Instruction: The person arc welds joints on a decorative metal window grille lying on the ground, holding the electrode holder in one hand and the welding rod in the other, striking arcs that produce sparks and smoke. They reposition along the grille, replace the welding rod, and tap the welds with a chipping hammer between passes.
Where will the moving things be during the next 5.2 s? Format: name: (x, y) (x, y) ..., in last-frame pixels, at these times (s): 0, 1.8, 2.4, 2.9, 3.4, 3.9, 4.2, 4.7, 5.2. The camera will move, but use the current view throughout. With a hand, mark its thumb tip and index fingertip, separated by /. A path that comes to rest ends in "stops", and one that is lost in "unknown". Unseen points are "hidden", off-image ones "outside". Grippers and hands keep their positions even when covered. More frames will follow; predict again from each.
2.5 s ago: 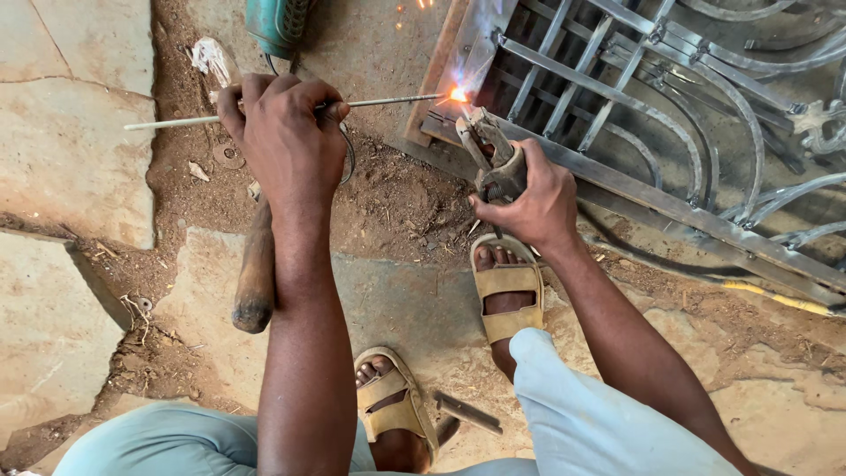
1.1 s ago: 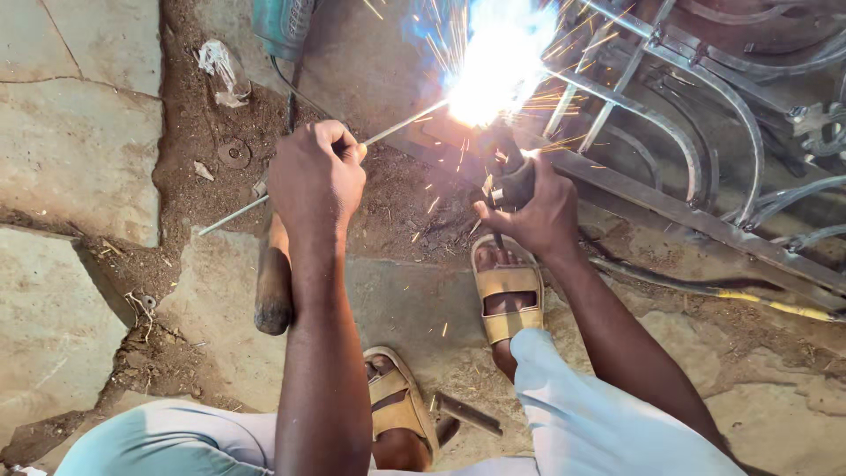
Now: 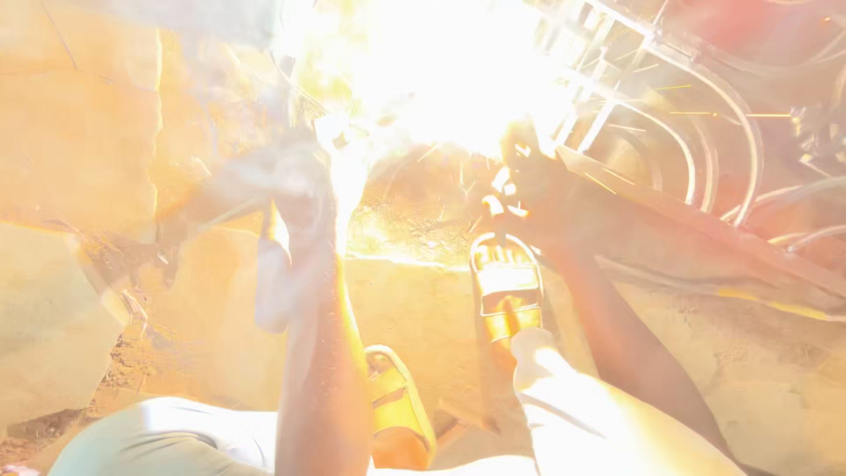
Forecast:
long grey welding rod: (315, 169) hidden outside outside (238, 33) (481, 159) outside (288, 46) (308, 97)
black electrode holder with cable: (521, 165) (638, 287) (726, 333) (706, 402) (699, 461) (701, 399) (697, 393) (700, 392) (694, 390)
left hand: (361, 142)/(347, 142) (321, 27)/(294, 3) (408, 3)/(410, 9) outside (310, 49)/(324, 60) (500, 160)/(489, 160) outside/(314, 11) (486, 70)/(484, 80) (310, 66)/(322, 57)
right hand: (486, 207)/(524, 157) (561, 311)/(605, 260) (635, 320)/(684, 304) (717, 386)/(690, 384) (711, 419)/(704, 429) (666, 360)/(710, 401) (664, 356)/(712, 397) (663, 354)/(705, 397) (657, 355)/(699, 394)

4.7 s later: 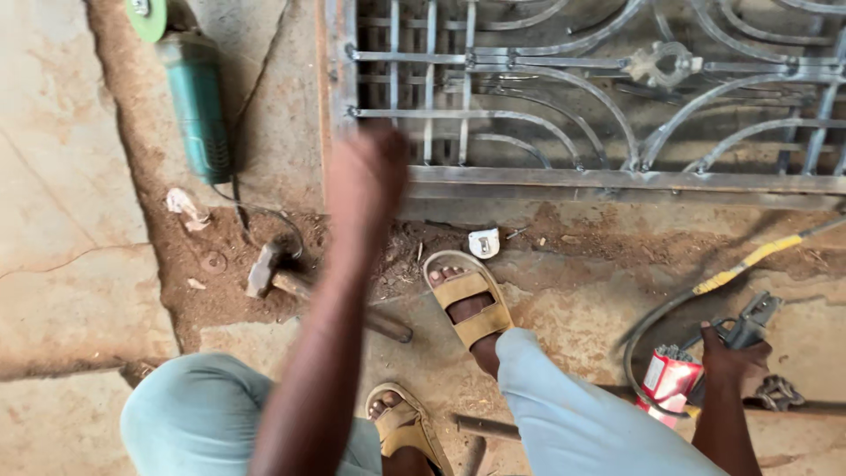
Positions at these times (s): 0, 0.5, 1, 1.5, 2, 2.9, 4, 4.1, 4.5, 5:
long grey welding rod: (245, 174) (277, 203) (288, 255) (381, 256) (386, 276) (387, 309) (362, 265) stops
black electrode holder with cable: (740, 337) (731, 336) (726, 337) (722, 329) (723, 326) (725, 330) (732, 350) stops
left hand: (372, 133)/(377, 140) (237, 184)/(246, 174) (297, 276)/(271, 286) (344, 259)/(349, 246) (366, 275)/(370, 265) (374, 290)/(362, 297) (394, 312)/(379, 314) (394, 315)/(377, 317) (399, 320)/(381, 329) (383, 391)/(376, 392)
right hand: (696, 311)/(763, 342) (690, 314)/(756, 340) (683, 316)/(739, 341) (679, 311)/(730, 335) (673, 308)/(725, 332) (683, 311)/(730, 338) (461, 315)/(476, 313) (448, 311)/(470, 309) (456, 298)/(472, 300) (513, 339)/(522, 329)

